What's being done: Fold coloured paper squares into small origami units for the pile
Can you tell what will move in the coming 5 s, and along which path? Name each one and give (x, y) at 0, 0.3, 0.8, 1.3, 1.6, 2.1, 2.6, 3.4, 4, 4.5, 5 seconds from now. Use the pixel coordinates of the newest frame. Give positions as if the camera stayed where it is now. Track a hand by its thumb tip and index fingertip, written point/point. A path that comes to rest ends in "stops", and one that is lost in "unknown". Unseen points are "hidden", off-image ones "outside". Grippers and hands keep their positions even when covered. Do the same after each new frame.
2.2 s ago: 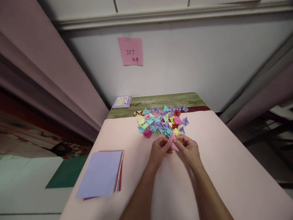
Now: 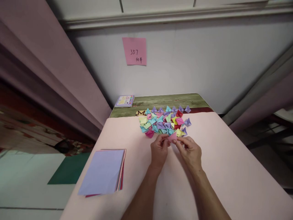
pink origami paper unit: (173, 137) (175, 140) (176, 143) (173, 144) (171, 142) (173, 142) (173, 140) (173, 141) (172, 139) (176, 145) (173, 143)
left hand: (168, 140)/(169, 136) (172, 143)/(172, 137) (174, 143)/(175, 142) (173, 142)/(169, 142) (171, 140)/(168, 135) (173, 142)/(171, 142) (172, 142)/(173, 139) (176, 142)/(173, 144) (173, 142)/(170, 137) (173, 141)/(173, 143) (174, 142)/(170, 140)
right hand: (175, 141)/(175, 139) (177, 139)/(176, 141) (179, 140)/(178, 148) (175, 144)/(176, 145) (175, 142)/(174, 139) (177, 141)/(176, 142) (176, 142)/(174, 138) (176, 140)/(175, 142) (174, 141)/(174, 142) (178, 140)/(177, 145) (174, 142)/(176, 142)

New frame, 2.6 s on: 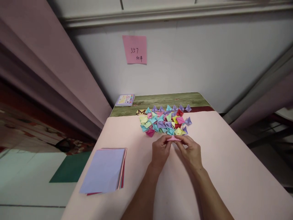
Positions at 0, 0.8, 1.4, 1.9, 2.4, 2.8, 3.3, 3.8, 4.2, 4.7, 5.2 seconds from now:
pink origami paper unit: (173, 139) (174, 140) (172, 138) (176, 144) (174, 142) (175, 142) (174, 139) (173, 140) (173, 141) (172, 145) (172, 141)
left hand: (173, 141)/(173, 138) (176, 141)/(174, 143) (173, 141)/(171, 136) (173, 139)/(173, 142) (174, 140)/(171, 139) (174, 141)/(173, 140) (176, 142)/(173, 141) (174, 141)/(175, 138) (173, 142)/(174, 144) (162, 136)/(163, 141) (168, 140)/(169, 138)
right hand: (176, 140)/(174, 136) (176, 139)/(176, 140) (175, 140)/(174, 141) (178, 139)/(178, 144) (175, 141)/(176, 141) (178, 141)/(175, 139) (176, 141)/(176, 138) (177, 140)/(174, 138) (176, 141)/(173, 141) (180, 138)/(178, 142) (177, 140)/(178, 142)

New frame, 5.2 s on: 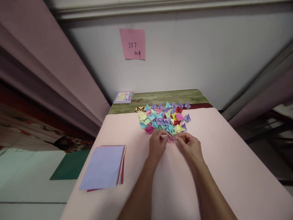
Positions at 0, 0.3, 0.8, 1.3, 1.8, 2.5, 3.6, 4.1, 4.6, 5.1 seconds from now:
pink origami paper unit: (171, 138) (171, 138) (169, 141) (168, 142) (171, 129) (174, 125) (174, 125) (174, 125) hidden hidden
lavender paper square: (103, 167) (103, 167) (103, 167) (103, 167) (103, 167) (103, 167) (103, 167) (106, 167) (101, 170) (175, 175)
left hand: (167, 137)/(168, 135) (169, 140)/(173, 136) (163, 139)/(167, 137) (162, 140)/(165, 141) (155, 131)/(158, 135) (172, 155)/(171, 153) (119, 183)/(112, 179) (118, 185)/(111, 179) (105, 188)/(109, 185) (171, 201)/(180, 204)
right hand: (176, 137)/(177, 138) (175, 142)/(173, 141) (172, 144)/(172, 145) (171, 143)/(171, 147) (175, 135)/(173, 133) (189, 172)/(186, 170) (189, 182)/(186, 175) (188, 180)/(185, 175) (187, 179)/(184, 174) (190, 181)/(191, 161)

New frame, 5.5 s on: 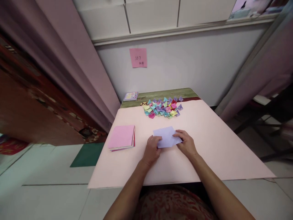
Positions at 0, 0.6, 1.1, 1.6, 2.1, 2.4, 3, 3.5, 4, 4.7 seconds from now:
lavender paper square: (167, 137) (167, 137) (172, 129) (168, 130) (165, 132) (174, 127) (168, 129) (162, 129) (165, 131) (168, 130)
left hand: (158, 149)/(163, 141) (158, 145)/(162, 142) (155, 127)/(163, 132) (164, 131)/(165, 127) (167, 134)/(167, 129) (166, 132)/(165, 127) (158, 127)/(160, 129) (163, 130)/(163, 130) (168, 134)/(167, 132) (170, 135)/(168, 132)
right hand: (178, 141)/(173, 136) (176, 141)/(173, 137) (179, 136)/(179, 133) (187, 132)/(185, 125) (168, 132)/(170, 133) (174, 128)/(176, 129) (173, 132)/(176, 135) (172, 136)/(174, 129) (175, 139)/(172, 135) (174, 134)/(178, 131)

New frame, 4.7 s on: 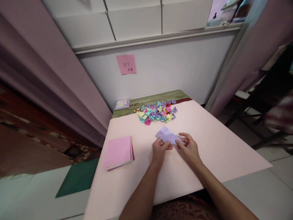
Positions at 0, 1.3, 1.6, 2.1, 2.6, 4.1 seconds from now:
lavender paper square: (169, 136) (172, 138) (173, 139) stops
left hand: (172, 142)/(169, 139) (172, 142)/(170, 142) (172, 143)/(172, 143) (174, 143)/(174, 143) (171, 142)/(169, 138) (174, 144)/(172, 143)

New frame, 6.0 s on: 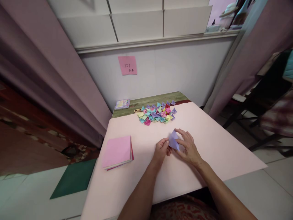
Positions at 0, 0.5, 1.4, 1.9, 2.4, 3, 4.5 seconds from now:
lavender paper square: (174, 141) (174, 140) (175, 142) (172, 144) (169, 138) (166, 138) (171, 139)
left hand: (170, 141)/(172, 140) (169, 141)/(172, 140) (162, 138)/(174, 139) (168, 140)/(170, 137) (167, 140)/(163, 134) (166, 139)/(165, 136) (167, 140)/(168, 140)
right hand: (173, 148)/(173, 144) (171, 145)/(173, 144) (173, 146)/(171, 145) (176, 147)/(171, 146) (174, 142)/(174, 143) (173, 147)/(171, 143) (173, 141)/(173, 142)

